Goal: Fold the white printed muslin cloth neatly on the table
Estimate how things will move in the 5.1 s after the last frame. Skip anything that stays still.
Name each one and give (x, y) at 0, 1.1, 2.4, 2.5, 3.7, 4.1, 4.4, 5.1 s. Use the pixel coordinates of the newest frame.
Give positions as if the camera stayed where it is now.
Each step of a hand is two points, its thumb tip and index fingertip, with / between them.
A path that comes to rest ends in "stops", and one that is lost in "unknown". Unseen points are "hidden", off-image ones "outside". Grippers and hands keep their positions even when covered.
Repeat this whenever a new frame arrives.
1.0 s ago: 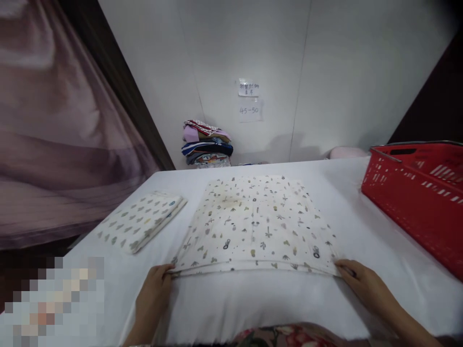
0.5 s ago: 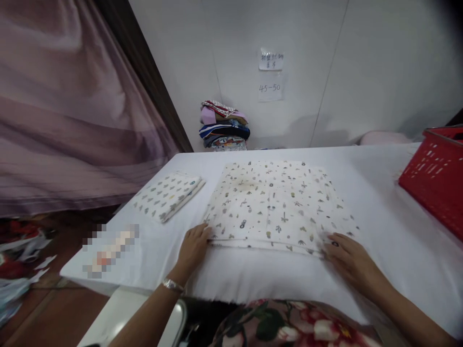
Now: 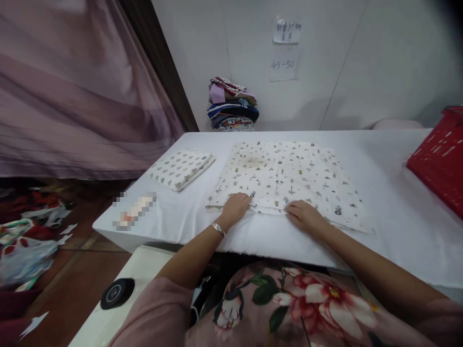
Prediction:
left hand: (247, 204)/(250, 202) (253, 210)/(253, 211) (255, 204)/(253, 208) (255, 204)/(253, 208) (254, 210)/(254, 210) (259, 206)/(258, 211) (259, 192)/(259, 196) (274, 212)/(275, 213)
right hand: (289, 213)/(283, 211) (289, 214)/(285, 216) (291, 207)/(287, 209) (291, 206)/(287, 208) (290, 215)/(284, 213) (287, 209)/(284, 213) (289, 198)/(285, 199) (288, 198)/(284, 201)

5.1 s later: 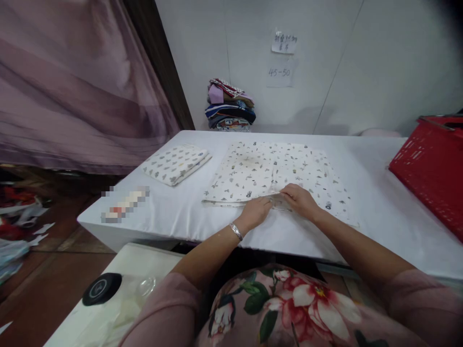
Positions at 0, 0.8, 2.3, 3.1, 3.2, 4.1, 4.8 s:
left hand: (269, 207)/(269, 208) (265, 195)/(267, 197) (226, 198)/(230, 196) (220, 206)/(225, 205) (221, 206)/(224, 203) (217, 204)/(228, 199) (221, 203)/(226, 200)
right hand: (282, 193)/(279, 196) (290, 205)/(279, 201) (303, 214)/(295, 211) (302, 218)/(295, 215) (302, 217)/(296, 213) (309, 204)/(303, 204) (308, 213)/(301, 213)

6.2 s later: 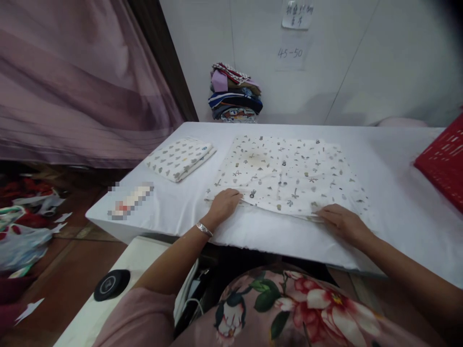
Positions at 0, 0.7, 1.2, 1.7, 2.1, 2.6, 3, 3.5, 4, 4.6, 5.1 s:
left hand: (239, 198)/(243, 196) (238, 197)/(242, 196) (241, 187)/(243, 189) (239, 198)/(243, 199) (239, 200)/(242, 200) (242, 204)/(244, 202) (243, 198)/(242, 202) (242, 195)/(240, 199) (243, 202)/(242, 203) (235, 201)/(242, 197) (225, 197)/(232, 196)
right hand: (325, 215)/(315, 213) (320, 218)/(312, 217) (327, 191)/(320, 192) (325, 216)/(316, 216) (323, 217)/(313, 214) (326, 212)/(316, 209) (323, 210)/(318, 209) (326, 204)/(321, 206) (326, 213)/(317, 211) (333, 216)/(321, 208) (348, 213)/(335, 207)

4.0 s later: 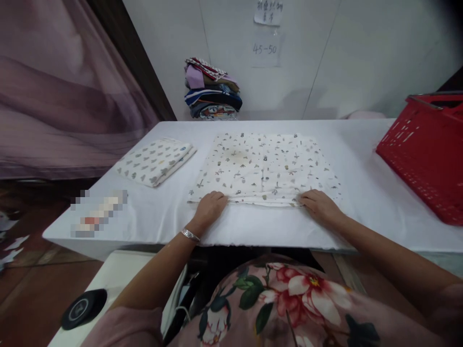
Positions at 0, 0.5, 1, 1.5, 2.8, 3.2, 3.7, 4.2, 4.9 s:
white muslin cloth with small prints: (265, 168) (262, 168) (259, 168) (266, 141) (287, 55) (262, 152) (258, 164) (260, 164) (257, 166)
left hand: (226, 202)/(226, 203) (218, 203)/(226, 198) (208, 199)/(216, 198) (204, 142)/(208, 141) outside (200, 167)/(205, 167) (195, 181)/(201, 179) (244, 179)/(247, 173) (244, 180)/(247, 174)
right hand: (305, 204)/(297, 203) (311, 206)/(300, 200) (323, 201)/(312, 197) (335, 147)/(326, 143) outside (321, 180)/(309, 187) unknown

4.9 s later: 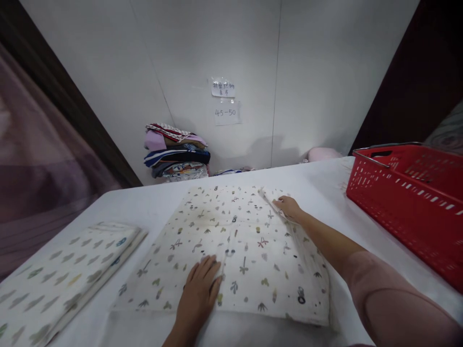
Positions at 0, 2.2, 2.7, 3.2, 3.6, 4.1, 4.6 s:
white muslin cloth with small prints: (233, 243) (249, 235) (248, 243) (243, 259) (236, 259) (237, 258) (234, 261)
left hand: (217, 278)/(220, 263) (151, 266)/(148, 275) (154, 291)/(146, 288) (178, 292)/(175, 277) (342, 327)/(344, 303) (327, 295)/(323, 268) (320, 273)/(310, 288)
right hand: (275, 200)/(279, 199) (299, 206)/(308, 196) (319, 251)/(321, 233) (347, 278)/(338, 264) (352, 289)/(348, 270) (346, 307)/(343, 271) (341, 294)/(342, 284)

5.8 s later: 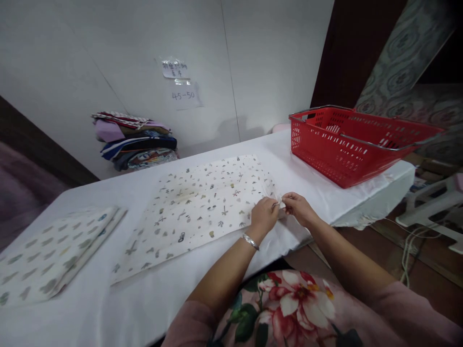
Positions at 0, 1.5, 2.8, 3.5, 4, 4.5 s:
left hand: (277, 205)/(278, 206) (263, 195)/(263, 200) (275, 207)/(273, 207) (267, 200)/(267, 203) (275, 207)/(274, 209) (278, 209)/(278, 208)
right hand: (282, 199)/(284, 199) (282, 210)/(283, 209) (283, 200)/(281, 193) (282, 209)/(284, 212) (281, 202)/(284, 200) (279, 201)/(281, 195)

